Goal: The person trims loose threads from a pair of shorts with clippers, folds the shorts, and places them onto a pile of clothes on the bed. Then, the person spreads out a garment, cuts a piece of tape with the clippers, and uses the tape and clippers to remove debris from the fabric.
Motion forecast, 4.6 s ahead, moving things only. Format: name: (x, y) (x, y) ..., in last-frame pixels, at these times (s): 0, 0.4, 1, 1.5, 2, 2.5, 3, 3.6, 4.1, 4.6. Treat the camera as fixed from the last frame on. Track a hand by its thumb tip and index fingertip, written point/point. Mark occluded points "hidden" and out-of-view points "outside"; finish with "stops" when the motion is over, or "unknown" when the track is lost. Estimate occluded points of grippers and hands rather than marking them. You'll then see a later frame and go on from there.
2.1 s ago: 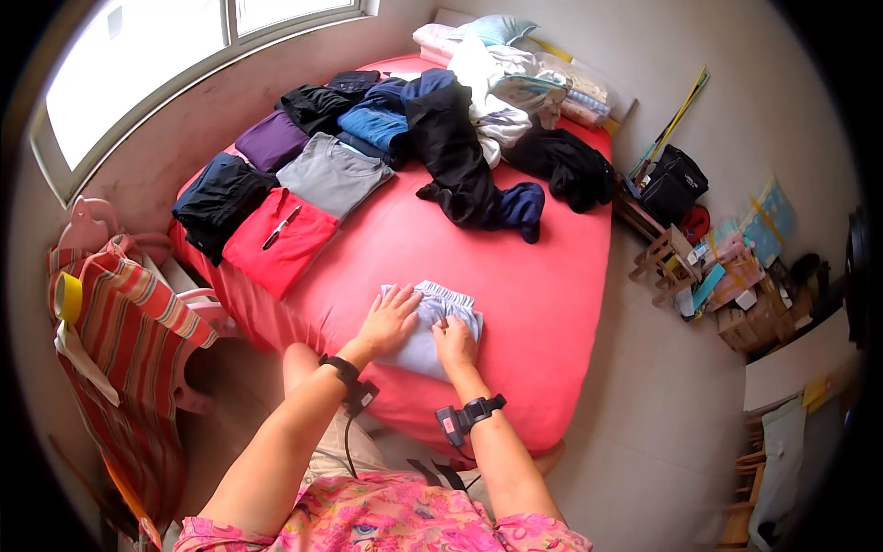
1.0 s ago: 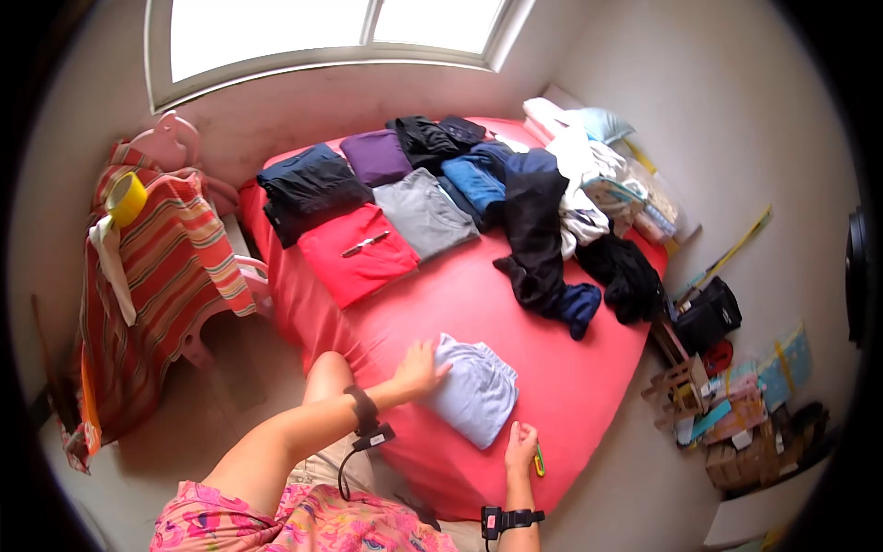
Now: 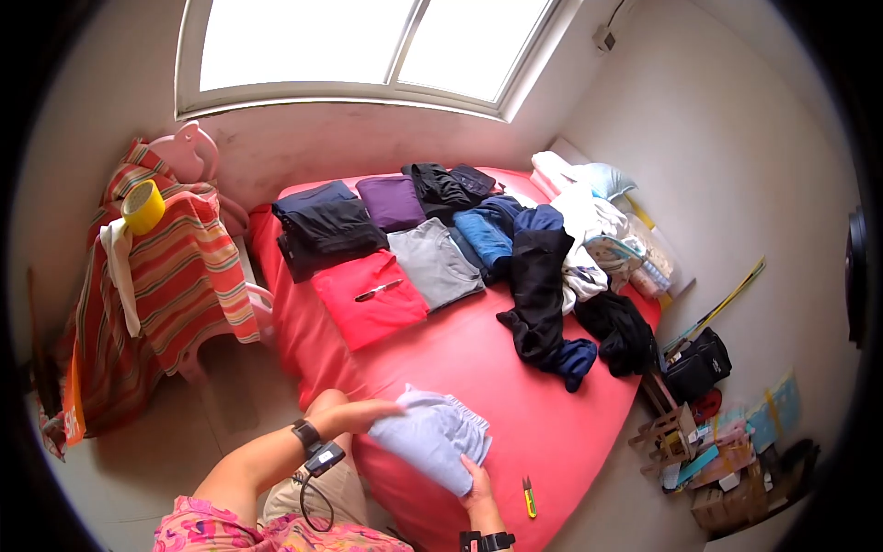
light blue-grey shorts: (432, 436) (419, 417) (409, 420) (411, 421) (411, 421) (411, 420) (420, 357) (412, 164) (396, 195) (398, 189)
left hand: (403, 408)/(410, 414) (400, 409)/(412, 415) (389, 419)/(395, 411) (392, 419)/(394, 409) (390, 420)/(393, 410) (392, 420)/(395, 410) (400, 351)/(407, 341) (403, 156)/(402, 155) (388, 196)/(370, 177) (414, 228)/(413, 206)
right hand: (464, 455)/(455, 452) (428, 444)/(417, 442) outside outside outside outside (469, 460)/(456, 443) (464, 435)/(486, 416) (462, 441)/(484, 419) (465, 433)/(486, 416)

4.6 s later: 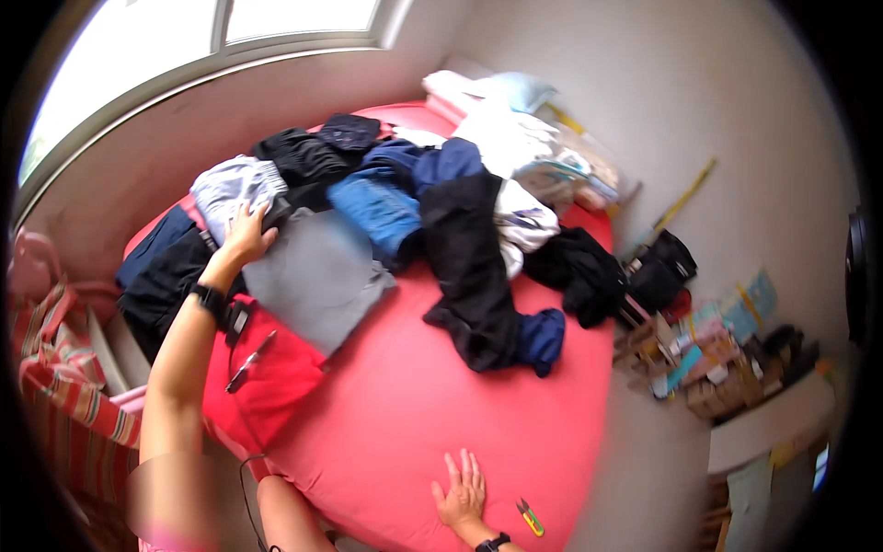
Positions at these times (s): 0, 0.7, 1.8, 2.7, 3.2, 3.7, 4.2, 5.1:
black hooded garment: (469, 268) (469, 268) (486, 253) (514, 286) (518, 285) (569, 328) (557, 349) (570, 382)
navy sweatshirt with yellow lettering: (448, 164) (448, 164) (448, 164) (448, 164) (448, 164) (448, 164) (448, 164) (455, 256)
left hand: (275, 236)/(267, 204) (409, 472)/(403, 439) (362, 433)/(346, 405) unknown
right hand: (435, 482)/(453, 455) (436, 483)/(451, 462) (506, 326)/(502, 317) (491, 339)/(500, 299) (531, 290)/(533, 286) (647, 335)/(644, 327) (498, 400)/(505, 364) (491, 342)/(520, 295)

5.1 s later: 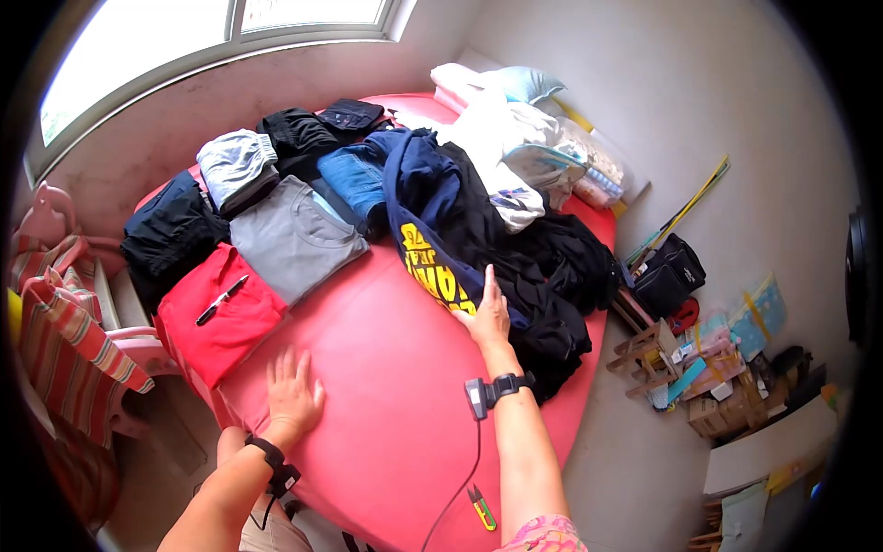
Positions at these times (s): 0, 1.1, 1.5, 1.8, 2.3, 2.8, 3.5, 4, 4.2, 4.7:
yellow-green thread clippers: (481, 508) (481, 508) (481, 508) (481, 508) (508, 505) (514, 519) stops
navy sweatshirt with yellow lettering: (430, 228) (750, 502) (556, 468) (400, 401) (413, 417) (421, 412) (554, 542) (588, 423) (575, 396) (503, 458)
left hand: (317, 384)/(304, 352) (324, 395)/(316, 360) (331, 488)/(334, 429) (321, 475)/(305, 424) outside/(400, 532) (343, 480)/(351, 465) (386, 459)/(404, 444) outside unknown

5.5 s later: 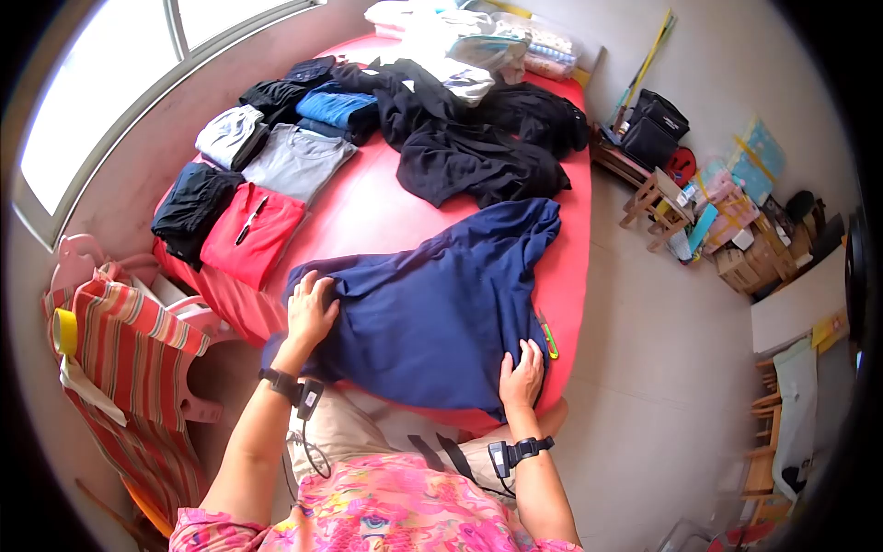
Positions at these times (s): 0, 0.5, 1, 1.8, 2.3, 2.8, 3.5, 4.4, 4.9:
yellow tape roll: (65, 331) (65, 331) (119, 342) (416, 346) (462, 384) (446, 376) (401, 375) (419, 380) (398, 384)
left hand: (334, 305)/(328, 281) (139, 320)/(135, 308) unknown

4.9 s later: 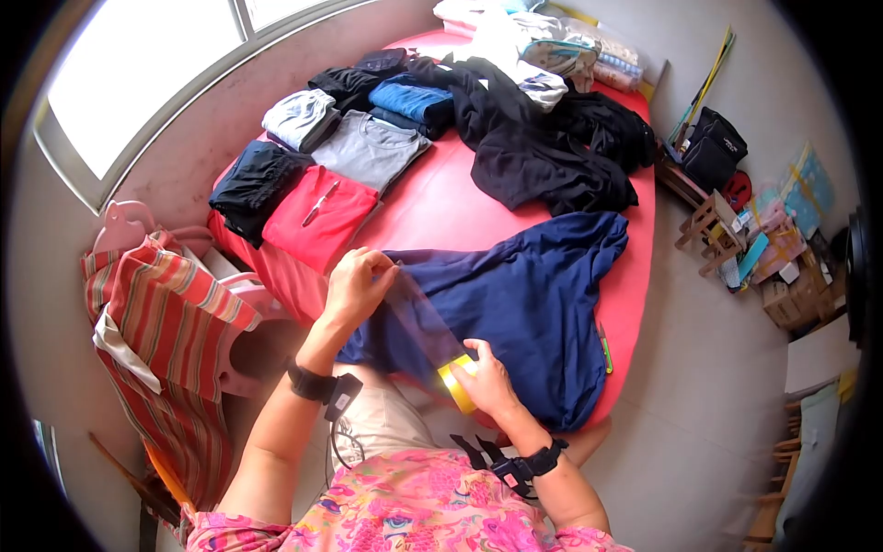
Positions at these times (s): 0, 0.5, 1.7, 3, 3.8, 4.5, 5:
yellow tape roll: (461, 384) (454, 388) (469, 380) (459, 404) (471, 405) (510, 294) (489, 302)
strip of clear tape: (421, 317) (432, 342) (450, 342) (432, 385) (416, 379) (460, 288) (435, 298)
left hand: (394, 270)/(385, 269) (418, 322)/(418, 320) (446, 362)/(453, 351) (430, 378)/(429, 381) (397, 359)/(398, 360) (442, 282)/(439, 283) (405, 286)/(402, 293)
right hand: (450, 367)/(468, 341) (438, 369)/(457, 346) (466, 351)/(461, 352) (466, 408)/(464, 403) (469, 426)/(477, 389) (501, 310)/(513, 293) (463, 316)/(483, 294)

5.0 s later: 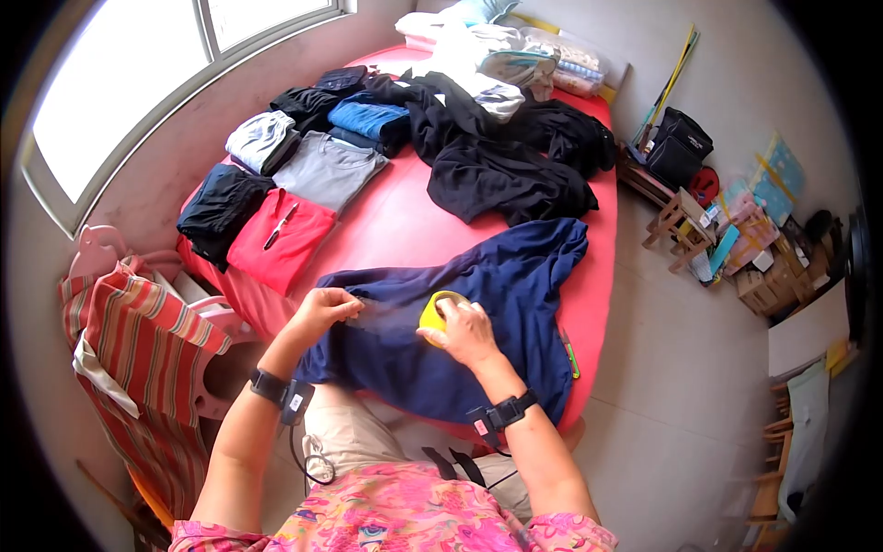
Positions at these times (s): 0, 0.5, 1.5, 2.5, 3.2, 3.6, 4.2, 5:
yellow-green thread clippers: (571, 356) (571, 356) hidden (394, 331) (361, 294) (167, 260) (72, 333) (78, 330)
yellow tape roll: (443, 316) (415, 329) (403, 336) (394, 337) (342, 325) (170, 291) (60, 316) (69, 331)
strip of clear tape: (390, 315) (364, 327) (358, 324) (356, 326) (263, 327) (202, 391) (208, 416) (218, 410)
left hand: (360, 305)/(359, 311) (336, 315)/(340, 317) (338, 314)/(343, 317) (339, 316)/(345, 318) (245, 319)/(253, 318) (188, 392)/(192, 388) (199, 415)/(202, 411) (206, 410)/(211, 408)
right hand: (420, 331)/(438, 308) (411, 358)/(414, 327) (442, 301)/(443, 291) (387, 336)/(402, 313) (355, 310)/(359, 295) (186, 272)/(185, 264) (77, 320)/(72, 322) (90, 318)/(70, 321)

